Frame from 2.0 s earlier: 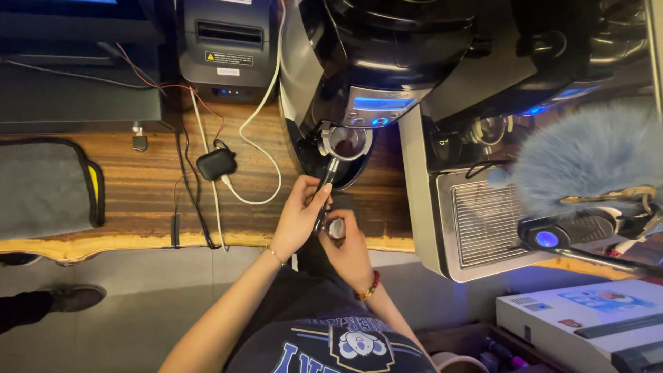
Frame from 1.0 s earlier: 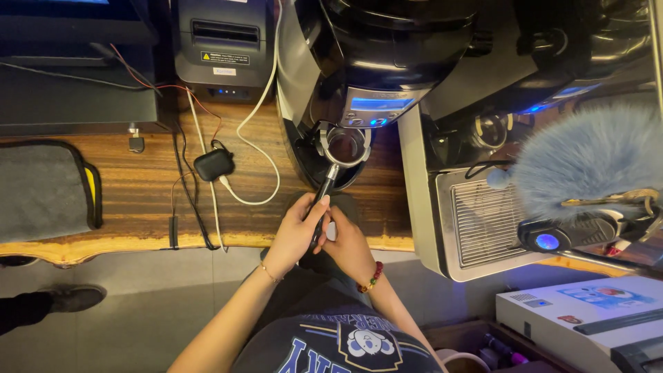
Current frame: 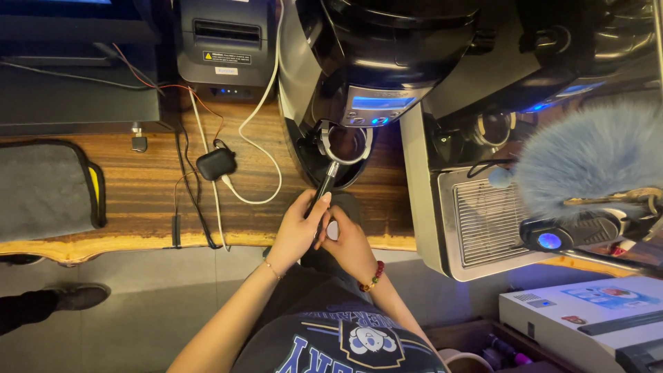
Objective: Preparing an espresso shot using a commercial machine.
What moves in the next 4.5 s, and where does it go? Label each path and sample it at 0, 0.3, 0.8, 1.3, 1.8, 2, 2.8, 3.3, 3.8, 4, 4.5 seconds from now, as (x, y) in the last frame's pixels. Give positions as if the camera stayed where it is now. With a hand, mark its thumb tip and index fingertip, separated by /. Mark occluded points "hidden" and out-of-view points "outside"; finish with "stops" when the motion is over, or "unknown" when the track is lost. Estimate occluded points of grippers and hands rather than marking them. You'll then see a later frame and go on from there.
right hand: (321, 236)/(325, 223) (322, 237)/(325, 223) (321, 237)/(326, 227) (320, 235)/(327, 227) (321, 235)/(326, 225) (320, 237)/(327, 225) (321, 234)/(330, 223) (321, 238)/(329, 223) (320, 238)/(327, 206) (321, 237)/(322, 201) (320, 238)/(320, 210)

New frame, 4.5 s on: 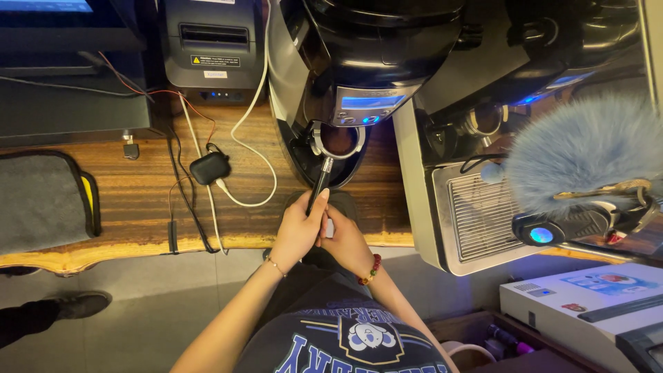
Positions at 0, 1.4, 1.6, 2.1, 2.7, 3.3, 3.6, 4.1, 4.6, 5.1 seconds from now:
portafilter with black handle: (328, 162) (328, 162) (328, 163) (328, 162) (326, 164) (326, 164) (329, 163) (330, 152) (310, 195) (296, 262)
steel coffee tamper: (328, 228) (329, 228) (329, 228) (330, 227) (340, 227) (337, 219) (336, 215) (336, 209) stops
left hand: (326, 193)/(326, 213) (325, 193)/(325, 215) (325, 193)/(325, 214) (325, 194)/(325, 214) (322, 193)/(323, 214) (323, 195)/(327, 212) (326, 193)/(331, 210) (326, 179)/(333, 196) (307, 216)/(312, 241) (292, 283)/(295, 298)
right hand: (316, 238)/(314, 210) (317, 239)/(315, 208) (319, 238)/(314, 208) (318, 239)/(314, 210) (326, 233)/(330, 223) (334, 195)/(337, 219) (338, 193)/(341, 217) (338, 180)/(340, 198) (334, 181)/(341, 201) (327, 174)/(339, 201)

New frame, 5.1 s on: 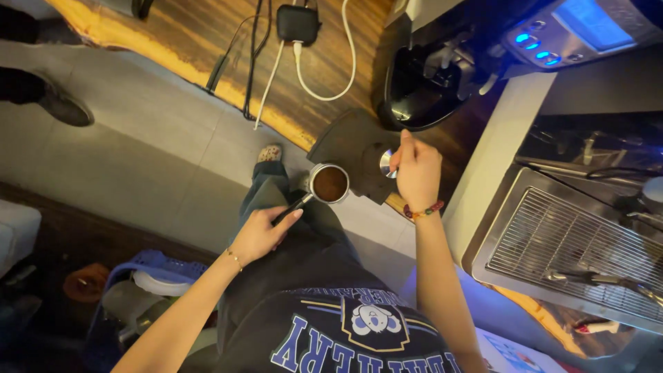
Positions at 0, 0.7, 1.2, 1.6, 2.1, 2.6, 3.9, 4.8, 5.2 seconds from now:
portafilter with black handle: (311, 196) (317, 191) (321, 193) (321, 187) (323, 184) (322, 185) (329, 187) (340, 192) (340, 190)
steel coffee tamper: (392, 164) (335, 179) (332, 180) (368, 180) (366, 141) (351, 196) (332, 182) (357, 181) (349, 177)
left hand: (298, 214)/(289, 229) (305, 206)/(290, 226) (308, 212)/(299, 219) (305, 204)/(301, 208) (309, 202)/(299, 212) (307, 202)/(299, 210) (316, 204)/(308, 222) (329, 209)/(317, 223) (327, 210)/(312, 220)
right hand: (405, 131)/(395, 163) (343, 149)/(342, 186) (340, 155)/(342, 190) (394, 148)/(383, 184) (381, 126)/(370, 158) (373, 185)/(362, 210) (345, 205)/(339, 174) (361, 150)/(362, 185) (355, 152)/(364, 189)

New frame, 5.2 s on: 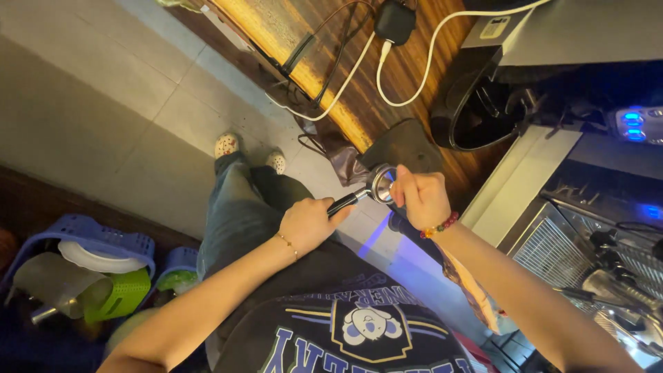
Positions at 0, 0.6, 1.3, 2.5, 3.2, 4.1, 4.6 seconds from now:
steel coffee tamper: (391, 188) (398, 183) (428, 153) (388, 228) (429, 174) (404, 186) (399, 189)
right hand: (403, 166)/(402, 201) (417, 159)/(409, 193) (455, 144)/(427, 166) (408, 193)/(396, 225) (460, 158)/(437, 183) (410, 203)/(420, 186) (415, 198)/(429, 189)

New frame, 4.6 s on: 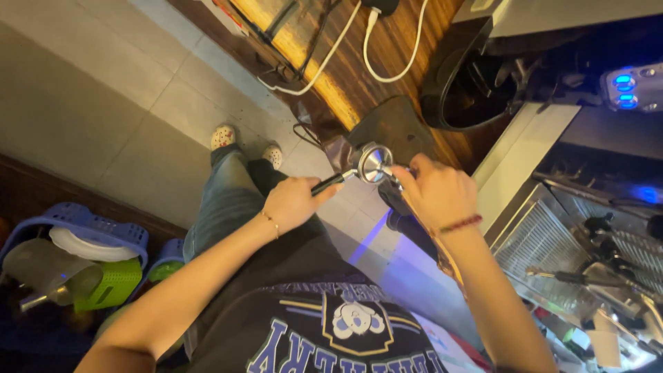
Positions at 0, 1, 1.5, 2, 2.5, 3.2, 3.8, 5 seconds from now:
portafilter with black handle: (352, 172) (354, 172) (354, 169) (352, 163) (358, 155) (355, 159) stops
steel coffee tamper: (384, 169) (379, 161) (378, 157) (417, 150) (351, 166) (401, 185) (429, 145) (391, 155)
left hand: (339, 190)/(316, 199) (341, 190)/(316, 197) (341, 186)/(319, 194) (339, 179)/(320, 186) (338, 177)/(321, 180) (339, 176)/(323, 182) stops
right hand: (399, 179)/(415, 170) (382, 150)/(388, 181) (396, 132)/(388, 172) (459, 144)/(426, 166) (391, 136)/(371, 174) (429, 175)/(401, 198) (454, 140)/(425, 159) (405, 155)/(419, 150)

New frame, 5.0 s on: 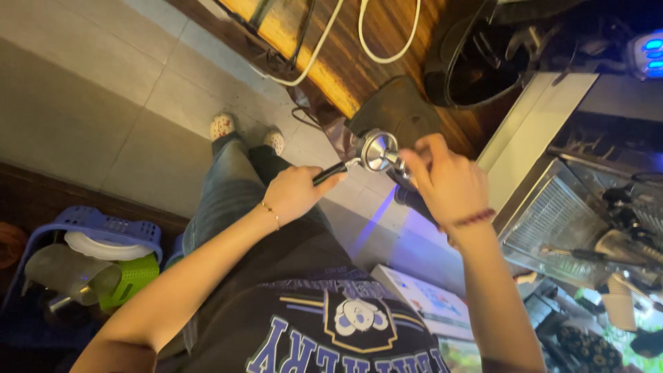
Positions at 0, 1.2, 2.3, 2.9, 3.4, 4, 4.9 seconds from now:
portafilter with black handle: (355, 161) (357, 164) (467, 291) (575, 234) (574, 254) (590, 269) (588, 274)
steel coffee tamper: (390, 156) (389, 160) (313, 33) (313, 33) (313, 33) (313, 33) hidden
small steel pitcher: (616, 247) (616, 247) (616, 247) (616, 247) (616, 247) (584, 257) (577, 271)
left hand: (342, 178)/(319, 187) (342, 182)/(317, 188) (447, 295)/(424, 301) (611, 252)/(591, 245) (581, 264)/(568, 270) (591, 272)/(579, 273) (587, 277)/(575, 279)
right hand: (405, 156)/(420, 150) (414, 129)/(400, 166) (403, 302)/(411, 258) (561, 230)/(573, 199) (551, 274)/(559, 243) (569, 235)/(597, 234) (534, 245)/(585, 260)

